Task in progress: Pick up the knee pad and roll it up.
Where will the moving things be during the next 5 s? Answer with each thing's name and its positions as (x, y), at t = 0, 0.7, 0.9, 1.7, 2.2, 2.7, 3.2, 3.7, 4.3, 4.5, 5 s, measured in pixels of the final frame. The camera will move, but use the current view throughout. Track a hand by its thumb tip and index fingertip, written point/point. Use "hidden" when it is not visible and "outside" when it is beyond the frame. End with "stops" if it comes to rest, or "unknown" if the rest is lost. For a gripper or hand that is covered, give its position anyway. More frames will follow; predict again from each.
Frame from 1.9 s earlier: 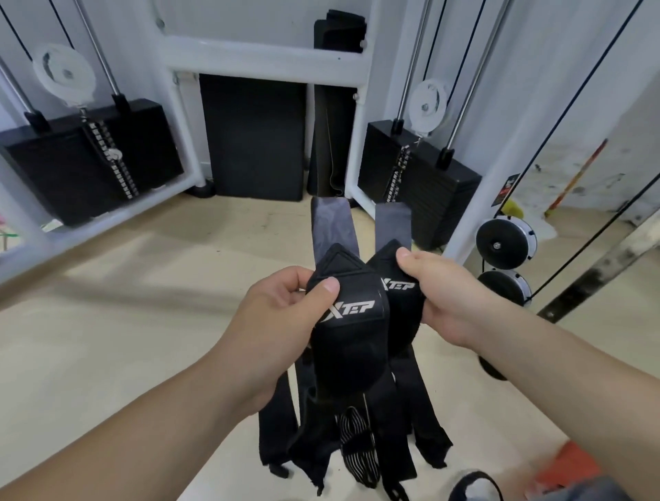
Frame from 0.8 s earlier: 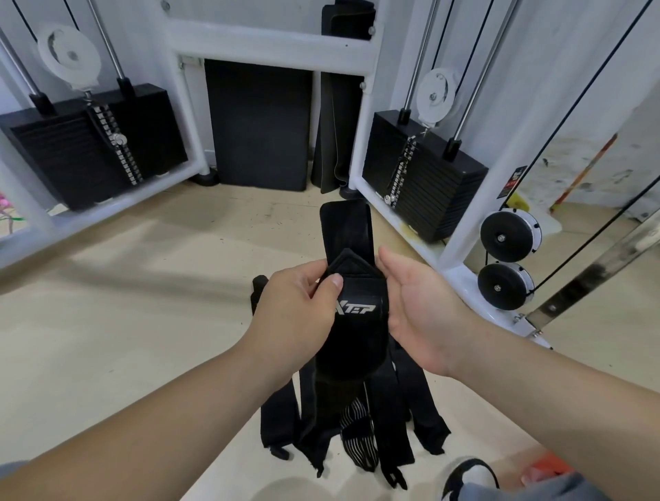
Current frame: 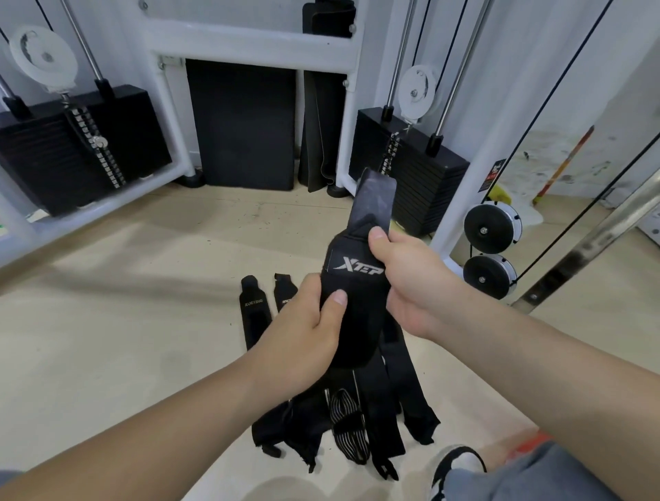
black XTEP knee wraps: (358, 294) (327, 329) (308, 297) (319, 295) (324, 290) (328, 288) (335, 292) (329, 285) (331, 299) (327, 294) (315, 303)
left hand: (344, 285)/(343, 300) (302, 256)/(313, 261) (288, 236)/(288, 247) (302, 253)/(311, 257) (316, 265)/(329, 264) (317, 255)/(336, 266) (323, 286)/(345, 262) (309, 255)/(315, 256) (298, 253)/(310, 271) (292, 246)/(300, 269) (285, 251)/(292, 274)
right hand: (371, 232)/(350, 237) (315, 274)/(300, 301) (311, 296)/(300, 293) (319, 263)/(305, 283) (325, 258)/(307, 259) (329, 259)/(329, 292) (343, 245)/(333, 272) (363, 278)/(330, 261) (347, 255)/(342, 254) (350, 248)/(354, 236) (345, 255)/(342, 249)

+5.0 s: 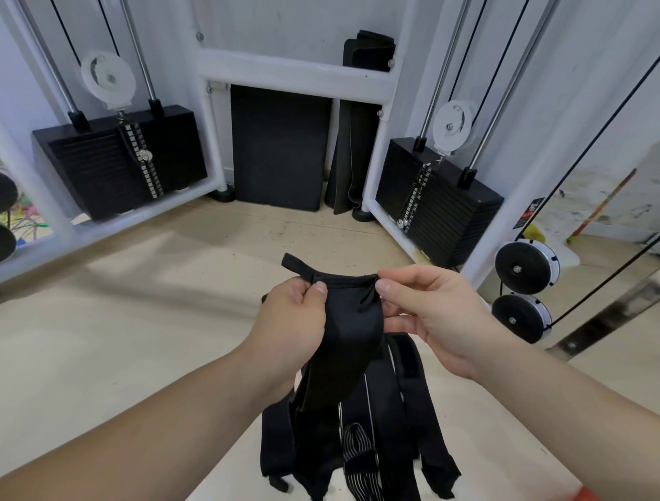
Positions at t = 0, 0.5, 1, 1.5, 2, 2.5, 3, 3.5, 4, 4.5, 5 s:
black XTEP knee wraps: (345, 336) (360, 342) (359, 343) (365, 346) (358, 344) (350, 352) (362, 347) (362, 344) (348, 339) (362, 344) (351, 342)
left hand: (319, 279)/(323, 302) (340, 279)/(354, 294) (351, 288)/(360, 266) (354, 291)/(364, 271) (355, 282)/(359, 281) (353, 292)/(349, 293) (351, 304)/(369, 294) (355, 297)/(375, 292) (340, 288)/(353, 277) (353, 297)/(359, 279) (352, 285)/(358, 278)
right hand: (381, 289)/(377, 282) (381, 287)/(376, 279) (370, 285)/(369, 285) (375, 286)/(375, 281) (373, 282)/(373, 280) (361, 302)/(361, 286) (370, 311)/(362, 299) (373, 307)/(366, 299) (361, 302)/(348, 299) (375, 294)/(360, 287) (368, 300)/(362, 268)

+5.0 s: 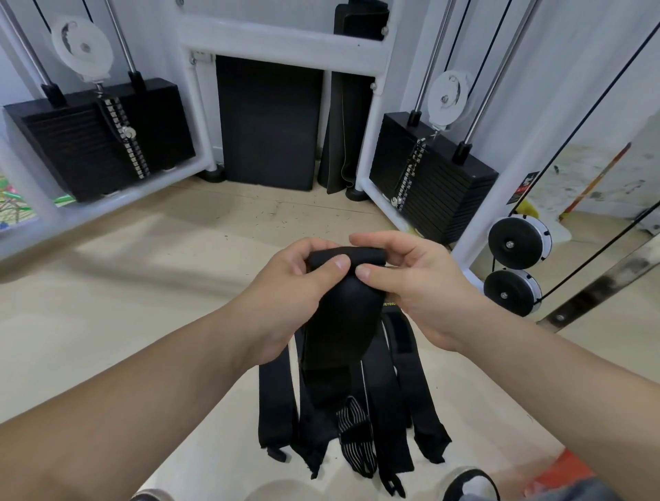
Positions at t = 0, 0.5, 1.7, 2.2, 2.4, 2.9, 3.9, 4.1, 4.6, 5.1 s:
black XTEP knee wraps: (343, 315) (349, 310) (355, 317) (357, 310) (361, 311) (352, 300) (351, 315) (356, 311) (341, 316) (348, 307)
left hand: (344, 258)/(350, 252) (354, 266)/(349, 244) (355, 279)/(355, 266) (358, 274)/(359, 269) (356, 253)/(360, 260) (353, 277)/(348, 237) (361, 271)/(352, 239) (357, 256)/(354, 240) (351, 258)/(335, 226) (348, 254)/(342, 242)
right hand: (360, 273)/(353, 241) (366, 264)/(364, 249) (357, 251)/(337, 277) (362, 273)/(362, 262) (365, 292)/(367, 268) (363, 254)/(342, 261) (370, 239)/(331, 269) (372, 242)/(332, 270) (351, 256)/(332, 262) (351, 288)/(347, 248)

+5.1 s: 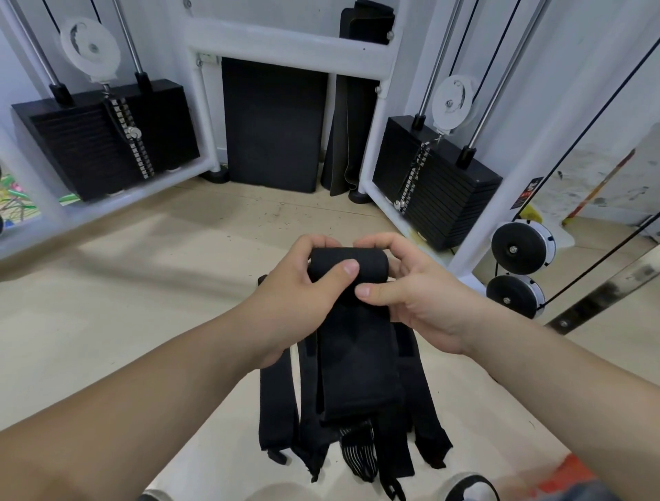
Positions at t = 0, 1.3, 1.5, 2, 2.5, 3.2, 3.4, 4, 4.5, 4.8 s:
black XTEP knee wraps: (353, 310) (355, 293) (347, 288) (358, 278) (350, 278) (387, 271) (384, 273) (379, 267) (376, 258) (379, 266)
left hand: (354, 257)/(348, 245) (360, 286)/(360, 242) (351, 302)/(363, 237) (376, 275)/(355, 276) (367, 316)/(350, 269) (337, 272)/(331, 273) (343, 270)/(340, 272) (360, 267)/(367, 272) (364, 271)/(361, 231) (367, 280)/(363, 240)
right hand: (356, 291)/(353, 251) (358, 244)/(346, 254) (355, 272)/(339, 282) (365, 284)/(366, 269) (360, 300)/(364, 265) (390, 259)/(368, 252) (380, 266)/(369, 252) (361, 262)/(373, 247) (380, 218)/(354, 240) (380, 235)/(370, 248)

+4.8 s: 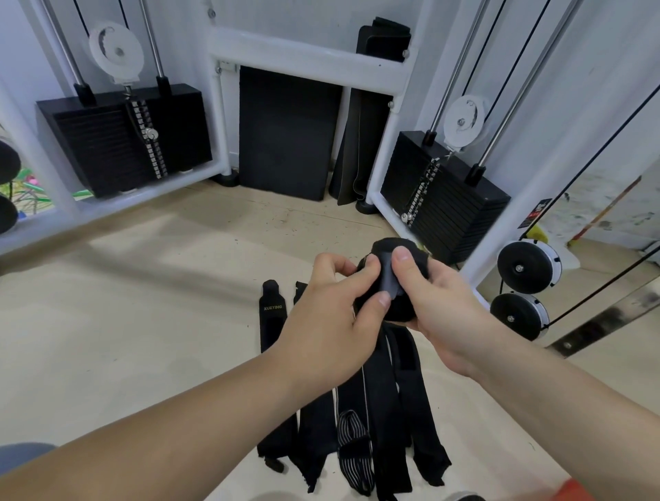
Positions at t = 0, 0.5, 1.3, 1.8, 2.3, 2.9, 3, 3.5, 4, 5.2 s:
black XTEP knee wraps: (392, 279) (391, 279) (393, 291) (393, 298) (392, 294) (398, 305) (400, 308) (405, 307) (402, 308) (228, 345)
left hand: (381, 293)/(378, 253) (376, 292)/(370, 261) (366, 265)/(367, 282) (362, 279)/(381, 279) (351, 271)/(356, 283) (364, 281)/(393, 279) (363, 291)/(381, 264) (380, 301)/(382, 258) (387, 312)/(379, 278) (260, 354)/(246, 367)
right hand: (395, 249)/(383, 261) (388, 258)/(387, 260) (389, 257)/(373, 275) (381, 269)/(366, 280) (377, 288)/(365, 279) (376, 294)/(368, 285) (380, 282)/(364, 286) (388, 266)/(370, 277) (395, 256)/(365, 281) (273, 350)/(272, 355)

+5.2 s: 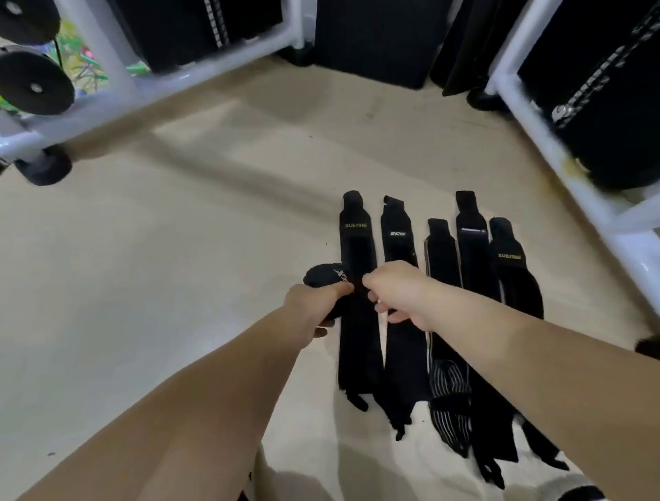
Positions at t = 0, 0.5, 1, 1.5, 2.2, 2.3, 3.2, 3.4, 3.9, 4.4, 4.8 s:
black XTEP knee wraps: (326, 281) (280, 252) (286, 255) (286, 255) (286, 255) (286, 255) (286, 255) (286, 255) (286, 255) (286, 255) hidden
black XUEYING knee wraps: (359, 305) (359, 305) (356, 297) (363, 304) (453, 261) (486, 274) (562, 272) (591, 246) (577, 221) (602, 212) (608, 225)
left hand: (353, 286)/(333, 299) (297, 253)/(284, 273) (345, 281)/(337, 281) (349, 254)/(357, 273) (499, 213)/(490, 243) (560, 228)/(547, 259) outside outside (641, 125)/(627, 182) (613, 135)/(630, 136) outside
right hand: (369, 285)/(366, 288) (362, 285)/(356, 284) (363, 263)/(375, 271) (368, 254)/(364, 271) (514, 183)/(498, 192) (578, 163)/(554, 170) outside/(600, 220) outside/(602, 168) outside/(633, 219) outside outside/(632, 221)

